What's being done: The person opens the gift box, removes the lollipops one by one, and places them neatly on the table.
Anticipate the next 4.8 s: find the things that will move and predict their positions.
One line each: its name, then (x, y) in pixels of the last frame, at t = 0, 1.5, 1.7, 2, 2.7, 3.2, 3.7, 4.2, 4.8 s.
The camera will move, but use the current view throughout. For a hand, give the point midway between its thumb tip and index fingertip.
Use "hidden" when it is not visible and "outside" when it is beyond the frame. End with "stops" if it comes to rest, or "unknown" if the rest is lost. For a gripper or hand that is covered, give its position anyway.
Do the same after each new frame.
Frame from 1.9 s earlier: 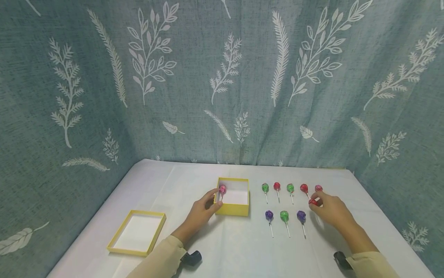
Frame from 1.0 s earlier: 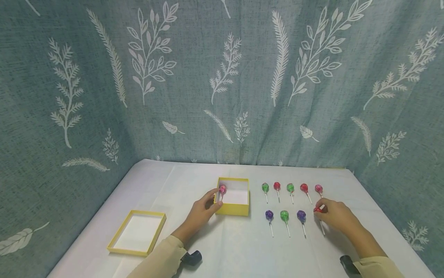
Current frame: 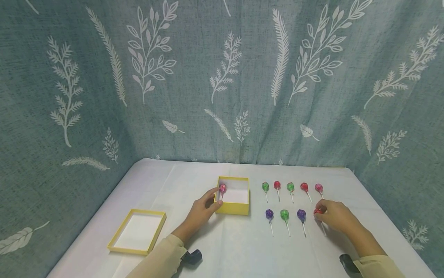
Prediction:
right hand: (309, 213) (287, 196) (280, 194) (269, 192) (248, 189) (235, 188) (225, 188) (215, 185) (214, 190)

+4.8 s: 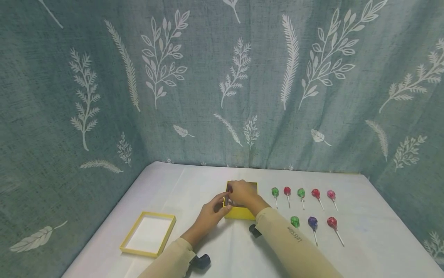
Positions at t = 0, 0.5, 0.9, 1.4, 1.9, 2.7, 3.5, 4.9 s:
pink lollipop: (230, 194) (230, 193) (231, 194) (233, 193) (235, 191) (248, 185) (266, 188) (306, 201)
right hand: (223, 194) (224, 194) (225, 194) (228, 194) (228, 191) (239, 183) (258, 186) (296, 200)

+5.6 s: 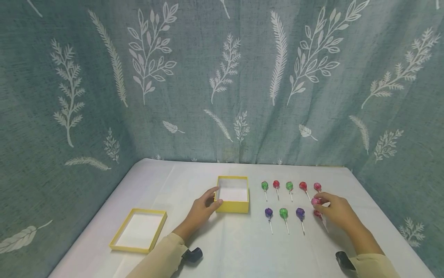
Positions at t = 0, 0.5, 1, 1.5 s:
pink lollipop: (316, 203) (330, 208) (334, 212) (334, 214)
right hand: (306, 201) (320, 206) (325, 211) (324, 213)

